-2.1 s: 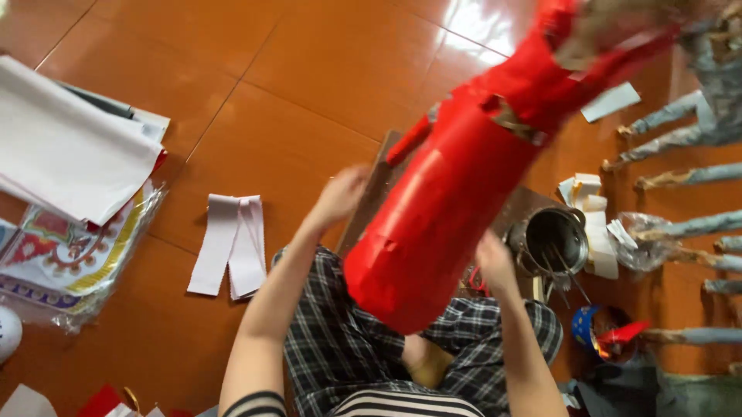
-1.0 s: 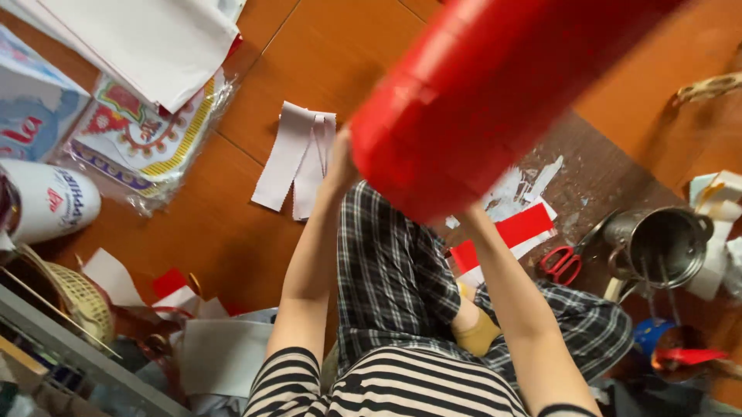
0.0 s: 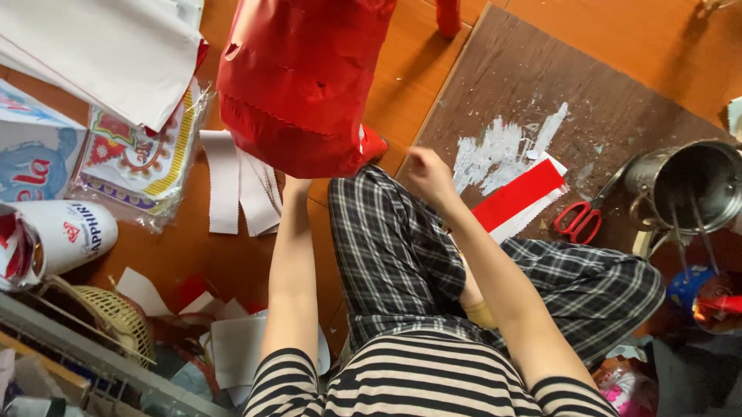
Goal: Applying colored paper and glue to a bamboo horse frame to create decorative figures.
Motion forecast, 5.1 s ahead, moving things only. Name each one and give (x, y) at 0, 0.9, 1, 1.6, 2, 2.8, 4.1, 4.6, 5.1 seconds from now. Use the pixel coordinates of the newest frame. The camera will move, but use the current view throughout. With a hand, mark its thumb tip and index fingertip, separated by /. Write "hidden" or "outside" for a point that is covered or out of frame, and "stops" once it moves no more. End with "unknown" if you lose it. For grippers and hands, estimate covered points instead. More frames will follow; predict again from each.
red paper-covered horse figure: (304, 75) (321, 59) stops
red paper strip with white back: (516, 197) (503, 190) (509, 193) (496, 200) (502, 203) (514, 192) (502, 186) (497, 178) (496, 183)
long folded red-and-white serrated paper strip: (223, 185) (223, 185) (223, 185) (223, 185) (223, 185) (223, 185) (223, 185) (223, 185) (183, 182)
left hand: (298, 178)/(290, 164) (446, 205)/(455, 195) (450, 210)/(461, 200) (461, 212)/(465, 203) (467, 224)/(472, 211) (479, 203)/(477, 200) (461, 211)/(466, 202) (236, 230)/(229, 224) (220, 207)/(202, 197)
right hand: (408, 174)/(409, 153) (455, 235)/(464, 224) (459, 235)/(468, 225) (509, 222)/(512, 214) (494, 215)/(494, 211) (501, 223)/(511, 208) (488, 202)/(490, 197) (475, 194)/(477, 196) (478, 198)/(480, 200)

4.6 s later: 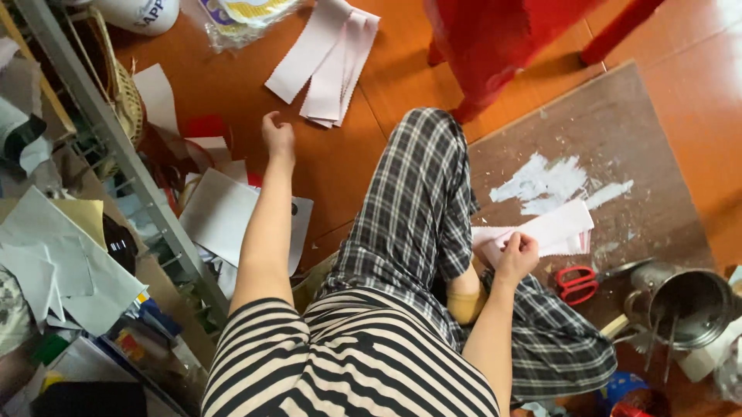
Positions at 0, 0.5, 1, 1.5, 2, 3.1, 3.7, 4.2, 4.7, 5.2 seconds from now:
red paper strip with white back: (545, 229) (540, 233) (542, 230) (539, 232) (566, 234) stops
long folded red-and-white serrated paper strip: (307, 52) (310, 41) (308, 52) (305, 77) (455, 216) (463, 220) (483, 204) (455, 212) (449, 215) (462, 237)
left hand: (285, 120)/(282, 110) (284, 89)/(274, 68) (284, 87)/(279, 82) (310, 120)/(327, 102) (438, 218)/(461, 207) (356, 205)/(343, 202) (459, 193)/(459, 193) (454, 192)/(458, 190) (477, 201)/(477, 195) (505, 212)/(503, 206)
right hand: (516, 231)/(515, 234) (516, 236)/(515, 239) (515, 232)/(514, 235) (514, 229)/(512, 230) (438, 264)/(448, 254) (577, 251)/(573, 251) (539, 234)/(540, 234) (482, 222)/(486, 219) (478, 223)/(480, 219) (507, 238)/(518, 230)

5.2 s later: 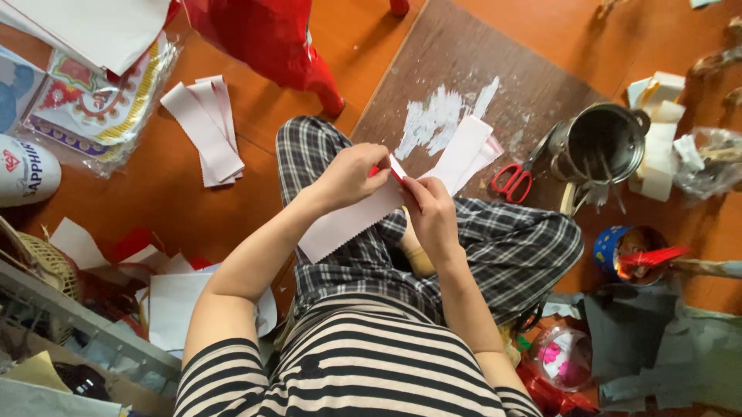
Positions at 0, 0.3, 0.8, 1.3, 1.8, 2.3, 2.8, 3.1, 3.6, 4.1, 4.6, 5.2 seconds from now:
long folded red-and-white serrated paper strip: (359, 211) (373, 222) (410, 238) (424, 231) (393, 230) (401, 232) (422, 255) (426, 254) (415, 241) (379, 217) (370, 215) (367, 240)
red-handled scissors: (522, 171) (522, 171) (522, 171) (522, 171) (522, 171) (522, 171) (522, 171) (522, 171) (522, 171) (522, 178) (469, 227) (448, 278)
left hand: (387, 172)/(382, 168) (402, 179)/(395, 173) (421, 204)/(429, 195) (413, 207)/(420, 197) (407, 178)/(440, 192) (380, 126)/(413, 128) (425, 219)/(450, 192) (407, 209)/(449, 194) (423, 211)/(434, 188) (382, 190)/(396, 177) (372, 180)/(390, 169) (370, 207)/(398, 201)
right hand: (403, 191)/(405, 180) (424, 191)/(425, 183) (452, 216)/(455, 210) (459, 212)/(462, 212) (379, 310)/(379, 312) (438, 348)/(439, 354) (441, 222)/(444, 216) (445, 213)/(447, 209) (445, 200)/(448, 197) (501, 194)/(536, 170) (458, 227)/(462, 205) (471, 303)/(424, 289)

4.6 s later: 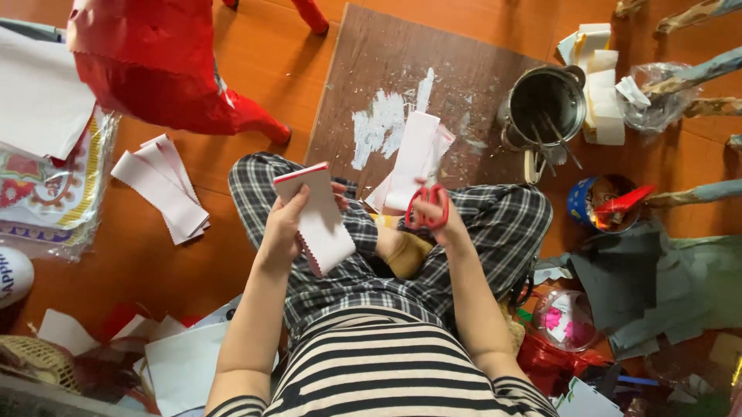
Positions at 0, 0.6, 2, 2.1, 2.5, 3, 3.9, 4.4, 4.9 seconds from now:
long folded red-and-white serrated paper strip: (315, 219) (317, 243) (348, 254) (348, 255) (350, 257) (359, 234) (324, 199) (333, 232) (332, 222)
red-handled scissors: (429, 199) (406, 256) (383, 194) (383, 194) (386, 191) (401, 192) (364, 268) (394, 250) (383, 231)
left hand: (305, 186)/(323, 169) (308, 212)/(338, 198) (363, 224)/(378, 198) (365, 224)/(378, 192) (362, 223)/(375, 200) (354, 217)/(355, 187) (322, 185)/(341, 182) (326, 209)/(344, 215) (340, 215)/(349, 226)
right hand: (418, 203)/(418, 181) (429, 275)/(392, 273) (371, 217)/(374, 197) (370, 217)/(374, 197) (371, 218)/(379, 182) (383, 207)/(393, 177) (363, 276)/(356, 255) (424, 256)/(378, 262) (386, 238)/(381, 252)

